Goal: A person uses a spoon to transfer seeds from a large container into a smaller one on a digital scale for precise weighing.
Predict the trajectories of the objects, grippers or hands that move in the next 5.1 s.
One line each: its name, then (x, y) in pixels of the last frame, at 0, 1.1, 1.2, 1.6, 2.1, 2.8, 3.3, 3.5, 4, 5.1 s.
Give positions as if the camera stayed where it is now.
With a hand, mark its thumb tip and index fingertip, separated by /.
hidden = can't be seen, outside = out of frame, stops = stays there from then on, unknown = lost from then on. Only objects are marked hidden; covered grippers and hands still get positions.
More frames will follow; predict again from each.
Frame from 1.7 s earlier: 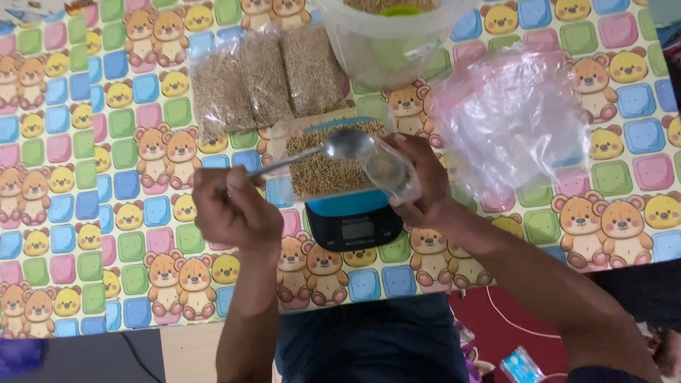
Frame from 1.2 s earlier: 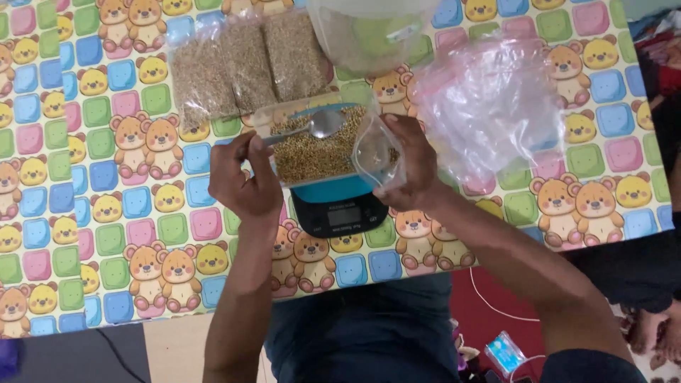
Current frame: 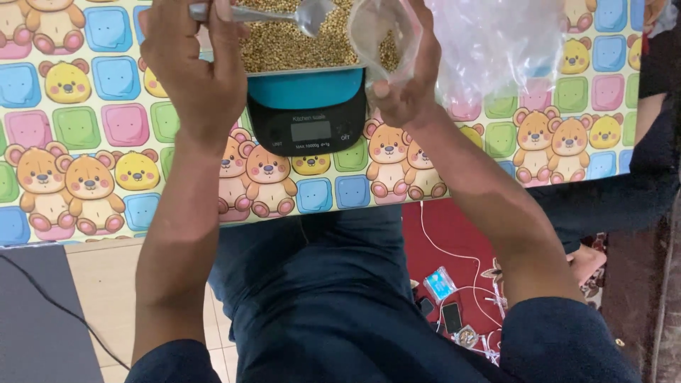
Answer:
metal spoon: (271, 16) outside outside outside (218, 13) (231, 22) (216, 48) (199, 24) (198, 20) (216, 7)
left hand: (220, 5)/outside outside outside outside/(180, 21) (180, 89)/(207, 73) (204, 95)/(221, 81) (195, 100)/(223, 105) (201, 67)/(218, 63) (217, 51)/(220, 73) outside/(185, 10)
right hand: (382, 84)/outside (370, 83)/outside (371, 84)/outside (371, 85)/outside (363, 87)/outside (367, 87)/outside (371, 86)/outside (368, 91)/outside (368, 89)/outside (363, 104)/outside

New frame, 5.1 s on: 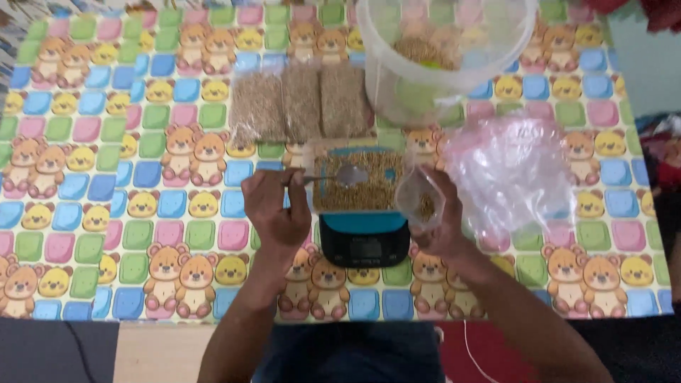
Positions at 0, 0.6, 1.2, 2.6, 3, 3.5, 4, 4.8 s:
metal spoon: (321, 178) (313, 167) (330, 170) (376, 187) (306, 172) (313, 176) hidden hidden
left hand: (296, 173)/(302, 178) (269, 153)/(285, 159) (281, 179)/(295, 181) (343, 185)/(359, 194) (272, 175)/(279, 176) (293, 189)/(299, 185) (346, 178)/(335, 195) (366, 186)/(361, 187)

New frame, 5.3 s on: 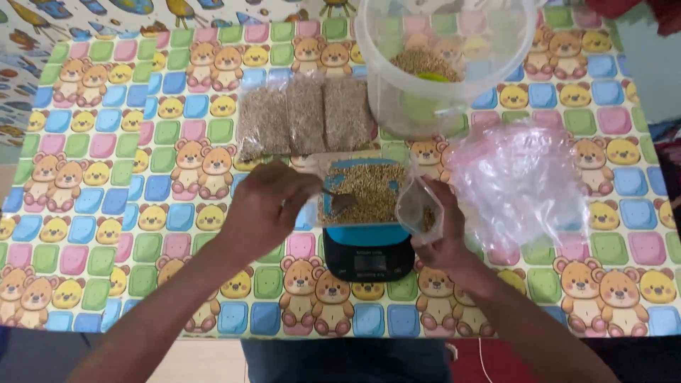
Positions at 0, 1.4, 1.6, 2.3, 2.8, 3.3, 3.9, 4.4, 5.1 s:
metal spoon: (330, 195) hidden (321, 194) (325, 200) (313, 188) (335, 188) (321, 204) (315, 195) (329, 194)
left hand: (313, 186)/(324, 187) (351, 200)/(350, 199) (320, 171)/(318, 173) (297, 195)/(307, 197) (270, 179)/(284, 186) (281, 174)/(297, 179) (283, 203)/(294, 208) (272, 191)/(286, 195) (277, 209)/(291, 210)
right hand: (410, 242)/(434, 178) (405, 236)/(427, 175) (405, 245)/(429, 180) (409, 258)/(432, 181) (411, 252)/(430, 179) (409, 252)/(425, 181) (409, 250)/(428, 181) (405, 252)/(428, 181) (408, 256)/(424, 183)

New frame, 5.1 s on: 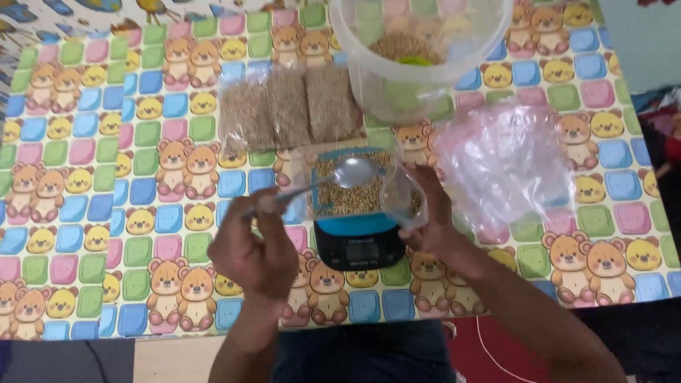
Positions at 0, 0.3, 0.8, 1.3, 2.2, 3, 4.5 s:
metal spoon: (315, 183) (312, 190) (298, 180) (353, 190) (316, 188) (347, 188) (341, 182)
left hand: (262, 201)/(277, 202) (278, 191)/(288, 195) (252, 176)/(270, 186) (314, 193)/(327, 195) (276, 184)/(287, 185) (307, 186)/(322, 186) (290, 178)/(308, 177)

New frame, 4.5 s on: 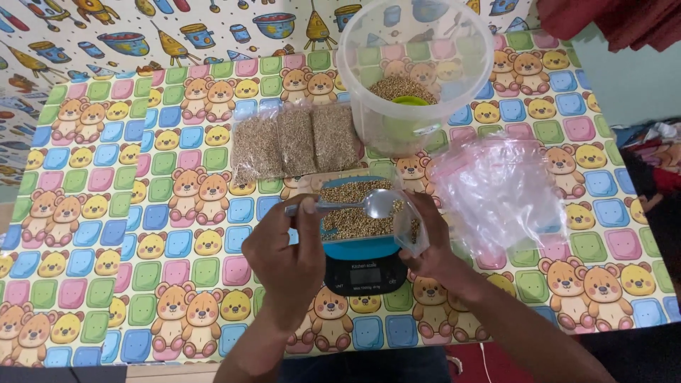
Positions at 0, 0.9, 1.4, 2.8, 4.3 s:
metal spoon: (346, 206) (321, 199) (313, 200) (334, 201) (335, 205)
left hand: (301, 203)/(316, 202) (287, 191)/(298, 194) (277, 189)/(291, 194) (302, 189)/(310, 192) (302, 189)/(312, 197)

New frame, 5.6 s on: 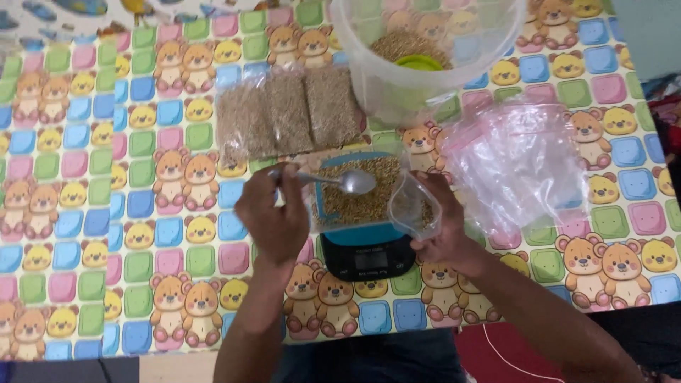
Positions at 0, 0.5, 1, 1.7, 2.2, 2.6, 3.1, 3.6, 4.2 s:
metal spoon: (325, 180) (326, 178) (332, 186) (341, 187) (312, 169) (342, 184) (346, 181) (316, 168) (321, 173)
left hand: (286, 167)/(298, 173) (280, 160)/(297, 169) (278, 172)/(299, 175) (303, 166)/(317, 179) (256, 149)/(276, 159) (290, 164)/(312, 170) (318, 157)/(328, 169) (264, 139)/(281, 151) (286, 131)/(289, 162)

